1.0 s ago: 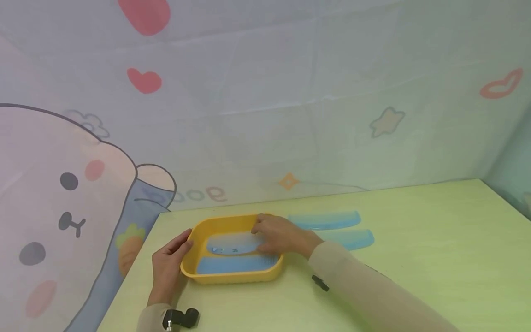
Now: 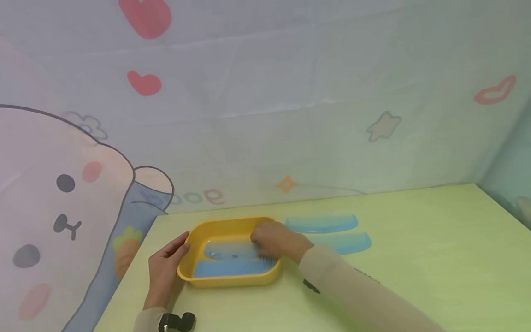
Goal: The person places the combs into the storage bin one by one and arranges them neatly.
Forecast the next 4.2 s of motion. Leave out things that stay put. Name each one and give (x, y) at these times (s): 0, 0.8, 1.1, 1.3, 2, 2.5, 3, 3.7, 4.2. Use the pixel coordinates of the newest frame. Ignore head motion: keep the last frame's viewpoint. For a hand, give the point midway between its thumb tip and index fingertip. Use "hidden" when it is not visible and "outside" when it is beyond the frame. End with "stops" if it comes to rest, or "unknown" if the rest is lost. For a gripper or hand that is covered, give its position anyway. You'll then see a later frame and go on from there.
translucent blue comb: (334, 243) (334, 243) (334, 243) (334, 243) (334, 243) (334, 243) (327, 235) (328, 234) (319, 216)
right hand: (259, 245) (252, 235) (259, 231) (267, 230) (318, 228) (337, 233) (341, 239) (344, 236) (337, 220)

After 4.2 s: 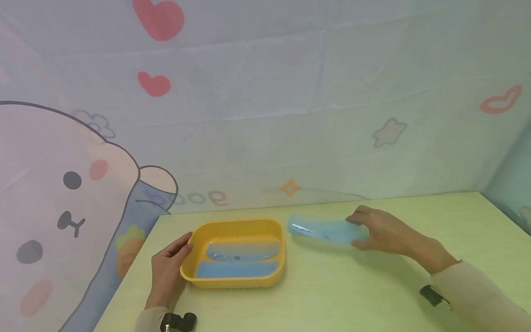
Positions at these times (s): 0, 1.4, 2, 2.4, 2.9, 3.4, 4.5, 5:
translucent blue comb: (329, 231) (263, 228) (245, 236) (241, 241) (242, 246) (243, 248) stops
right hand: (342, 229) (284, 225) (266, 232) (260, 235) (258, 239) (257, 241) (258, 245) (260, 246)

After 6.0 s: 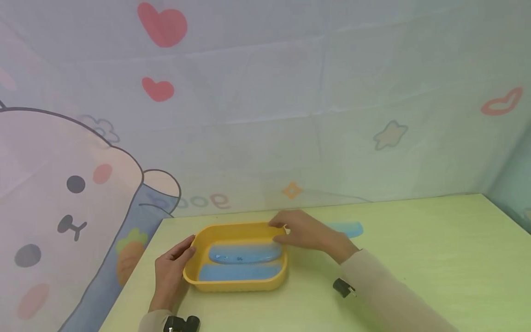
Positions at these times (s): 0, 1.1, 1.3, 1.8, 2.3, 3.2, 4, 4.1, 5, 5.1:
translucent blue comb: (342, 229) (342, 229) (342, 229) (324, 246) (326, 248) (325, 246) (297, 235) (290, 235) (250, 246) (246, 248)
right hand: (270, 229) (327, 226) (333, 227) (337, 233) (340, 238) (338, 234) (316, 219) (311, 219) (276, 231) (273, 233)

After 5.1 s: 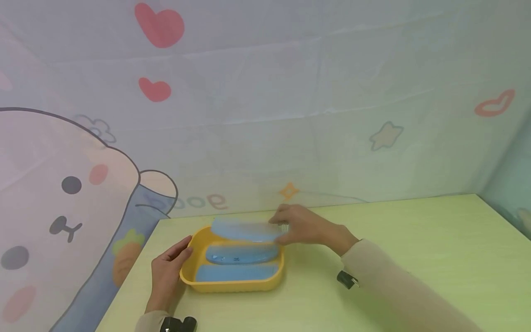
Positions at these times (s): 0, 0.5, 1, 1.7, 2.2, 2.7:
translucent blue comb: (249, 231) (241, 240) (241, 247) (241, 252) stops
right hand: (271, 229) (262, 235) (260, 241) (260, 245) stops

